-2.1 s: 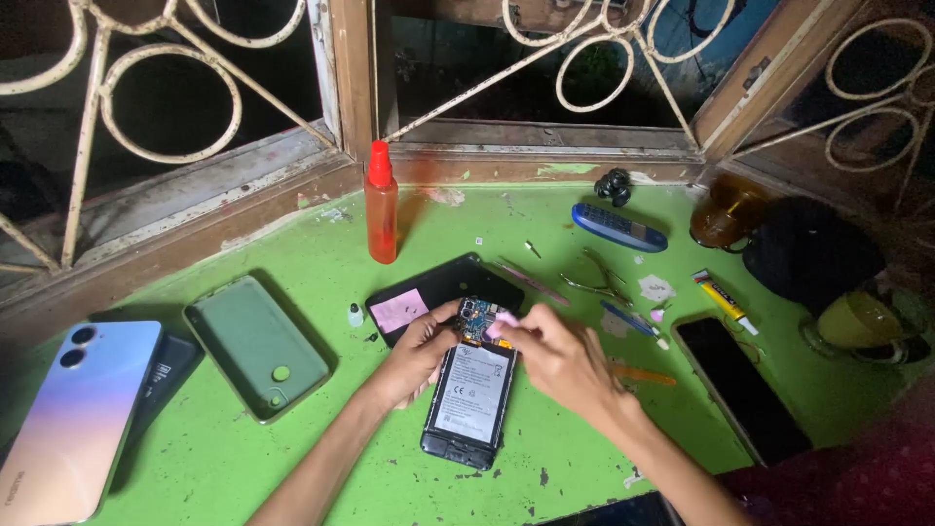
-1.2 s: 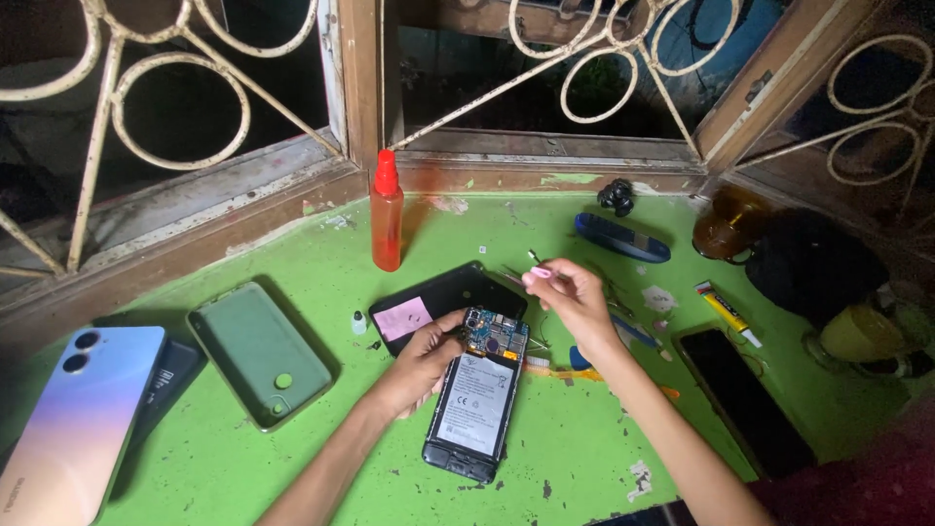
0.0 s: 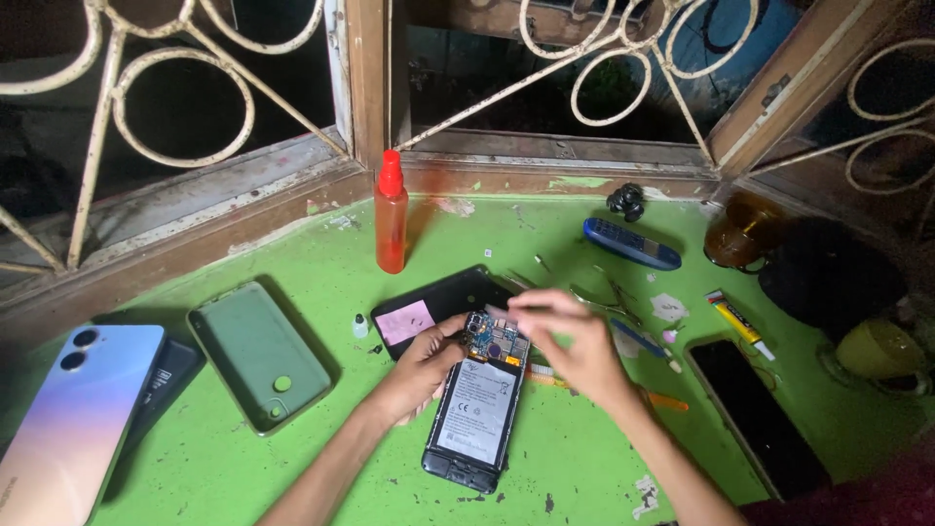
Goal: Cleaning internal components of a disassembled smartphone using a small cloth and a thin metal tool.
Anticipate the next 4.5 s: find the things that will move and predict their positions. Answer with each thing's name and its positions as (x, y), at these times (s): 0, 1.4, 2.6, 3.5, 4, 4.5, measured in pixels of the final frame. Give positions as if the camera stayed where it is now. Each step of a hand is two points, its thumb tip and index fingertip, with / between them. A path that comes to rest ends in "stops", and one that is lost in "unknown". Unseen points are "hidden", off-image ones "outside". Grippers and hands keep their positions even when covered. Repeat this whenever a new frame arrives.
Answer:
right hand: (527, 330)/(513, 321) (536, 332)/(507, 335) (550, 329)/(520, 330) (534, 329)/(496, 330) (518, 318)/(491, 307) (518, 317)/(486, 314)

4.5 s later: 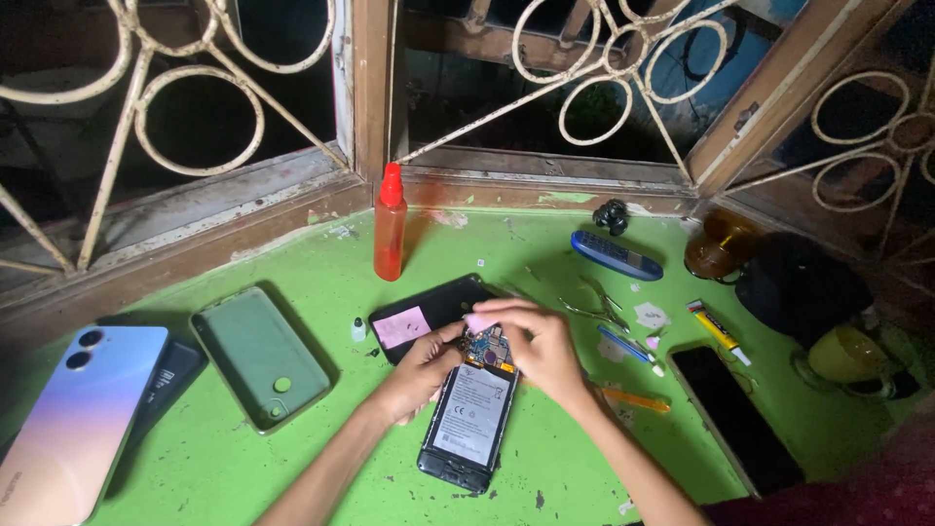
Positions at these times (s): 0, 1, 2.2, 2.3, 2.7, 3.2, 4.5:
small pink cloth: (479, 321) (487, 331) (500, 325) (507, 322) (520, 317) (499, 332) (515, 325)
right hand: (507, 323)/(477, 320) (520, 344)/(488, 346) (527, 349)/(498, 350) (532, 343)/(503, 344) (545, 339)/(518, 339) (527, 350)/(500, 356) (541, 346)/(515, 351)

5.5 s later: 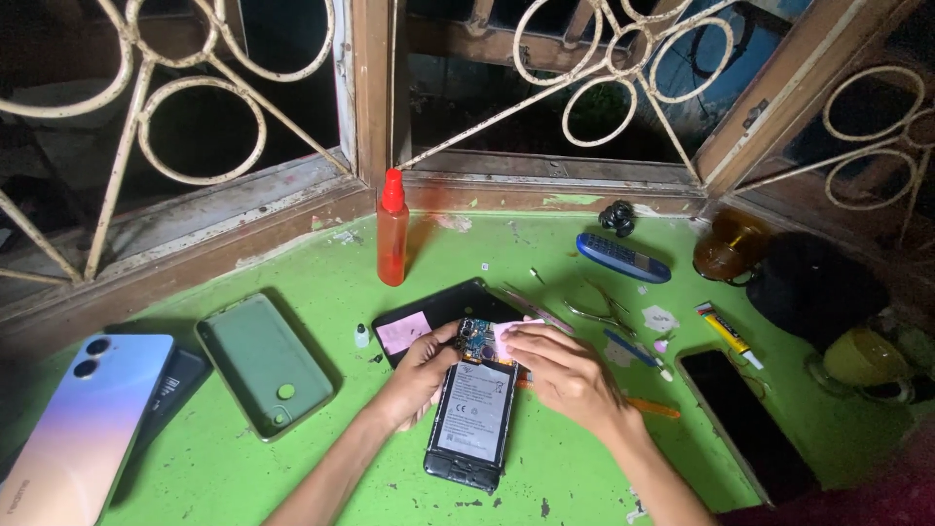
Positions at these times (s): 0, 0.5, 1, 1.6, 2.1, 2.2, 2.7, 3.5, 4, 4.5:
small pink cloth: (505, 336) (498, 335) (491, 334) (496, 335) (483, 330) (485, 329) (481, 329) (479, 336) stops
left hand: (461, 355)/(474, 323) (463, 357)/(476, 327) (465, 356)/(478, 325) (470, 357)/(479, 326) (461, 356)/(468, 329) (471, 355)/(482, 319) (466, 358)/(485, 328) (459, 365)/(477, 333) (467, 361)/(483, 331) (473, 372)/(491, 334)
right hand: (538, 356)/(510, 360) (526, 351)/(498, 358) (522, 348)/(491, 355) (532, 336)/(497, 339) (514, 348)/(480, 357) (520, 348)/(483, 354) (507, 358)/(475, 366) (483, 376)/(467, 366) (502, 363)/(467, 361) (501, 362)/(475, 360)

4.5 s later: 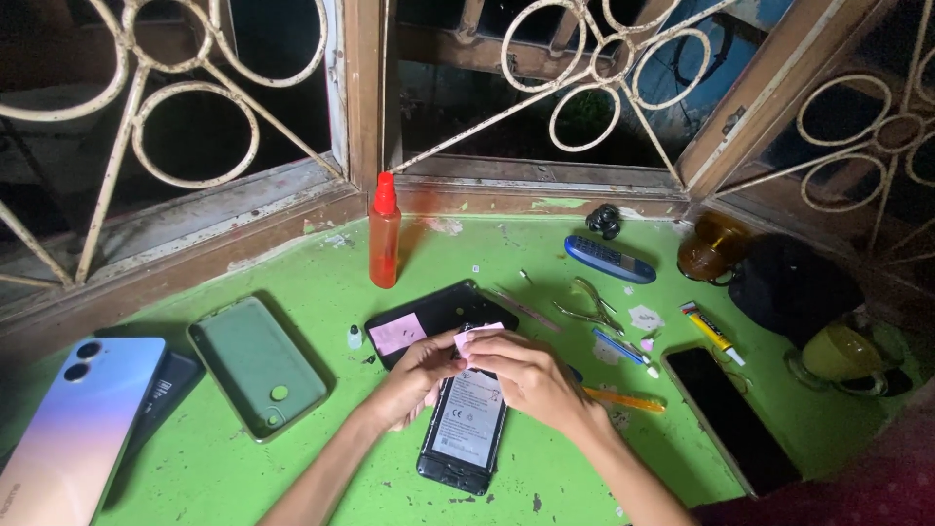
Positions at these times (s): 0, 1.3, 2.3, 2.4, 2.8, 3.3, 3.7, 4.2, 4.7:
disassembled smartphone: (466, 409) (464, 409) (434, 371) (434, 374) (448, 396) (455, 402) stops
small pink cloth: (473, 338) (487, 331) (569, 306) stops
black plastic motherboard cover: (492, 314) (492, 314) (492, 314) (492, 314) (523, 321) (503, 313) (525, 299) (492, 332) (490, 332)
left hand: (465, 373)/(482, 335) (460, 364)/(470, 330) (415, 338)/(422, 301) (416, 342)/(423, 305) (431, 359)/(441, 319) (440, 362)/(450, 323) (442, 364)/(451, 325) (449, 358)/(456, 322) (457, 361)/(466, 321)
right hand: (492, 362)/(466, 360) (515, 352)/(482, 353) (564, 321)/(559, 298) (561, 319)/(549, 302) (503, 338)/(497, 308) (502, 337)/(503, 305) (535, 302)/(540, 284) (505, 338)/(504, 320) (500, 342)/(499, 325)

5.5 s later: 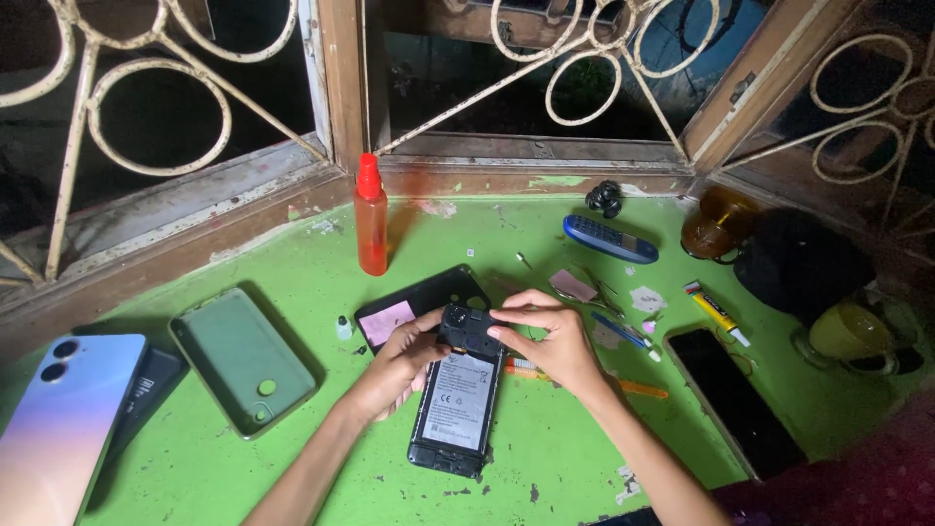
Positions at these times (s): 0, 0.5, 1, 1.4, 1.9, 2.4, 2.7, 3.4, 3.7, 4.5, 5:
left hand: (445, 348)/(454, 311) (447, 342)/(454, 308) (449, 341)/(455, 304) (452, 340)/(456, 303) (451, 340)/(453, 306) (451, 339)/(456, 301) (450, 339)/(456, 303) (462, 348)/(461, 312) (464, 352)/(466, 314) (470, 348)/(471, 314) (475, 351)/(477, 326)
right hand: (496, 332)/(494, 318) (500, 334)/(496, 319) (491, 357)/(489, 324) (497, 360)/(495, 325) (497, 357)/(495, 326) (493, 360)/(489, 328) (494, 358)/(487, 328) (488, 359)/(484, 329) (483, 355)/(485, 335) (482, 356)/(479, 319) (483, 341)/(482, 321)

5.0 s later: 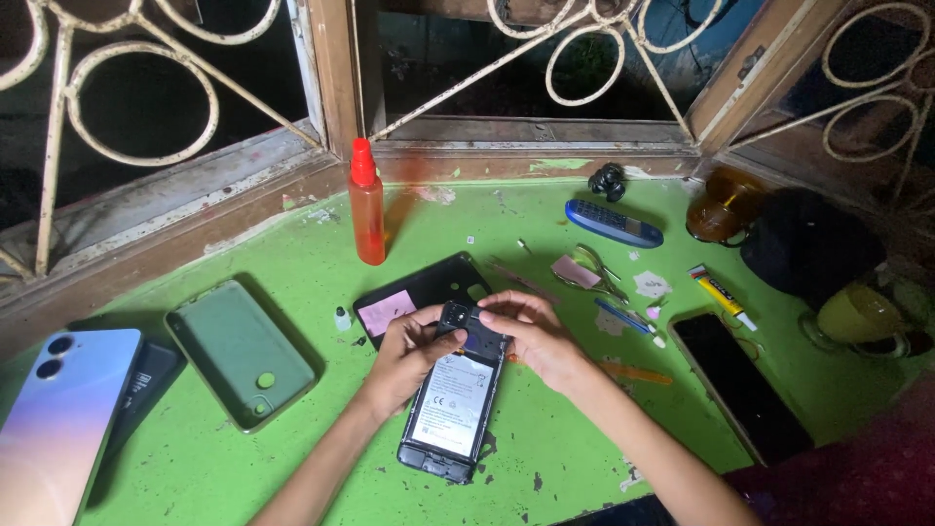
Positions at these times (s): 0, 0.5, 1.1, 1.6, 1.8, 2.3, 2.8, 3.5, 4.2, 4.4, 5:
disassembled smartphone: (454, 393) (455, 396) (448, 398) (440, 406) (432, 410) (434, 412) (438, 420) (433, 403) (433, 392) (438, 395) (434, 382)
black plastic motherboard cover: (475, 330) (479, 333) (478, 335) (478, 346) (475, 353) (478, 358) (484, 368) (473, 344) (463, 329) (468, 333) (457, 317)
left hand: (473, 337)/(475, 313) (472, 344)/(476, 319) (471, 344)/(477, 316) (472, 351)/(482, 322) (469, 359)/(482, 330) (472, 363)/(484, 333) (482, 373)/(495, 335) (468, 350)/(474, 307) (465, 329)/(463, 290) (470, 337)/(470, 295) (454, 318)/(450, 277)
right hand: (482, 327)/(481, 307) (483, 331)/(479, 306) (489, 332)/(489, 323) (491, 338)/(488, 335) (485, 345)/(481, 341) (482, 342)/(479, 346) (474, 341)/(487, 353) (485, 336)/(477, 337) (477, 358)/(474, 341) (482, 362)/(487, 349) (499, 350)/(497, 333)

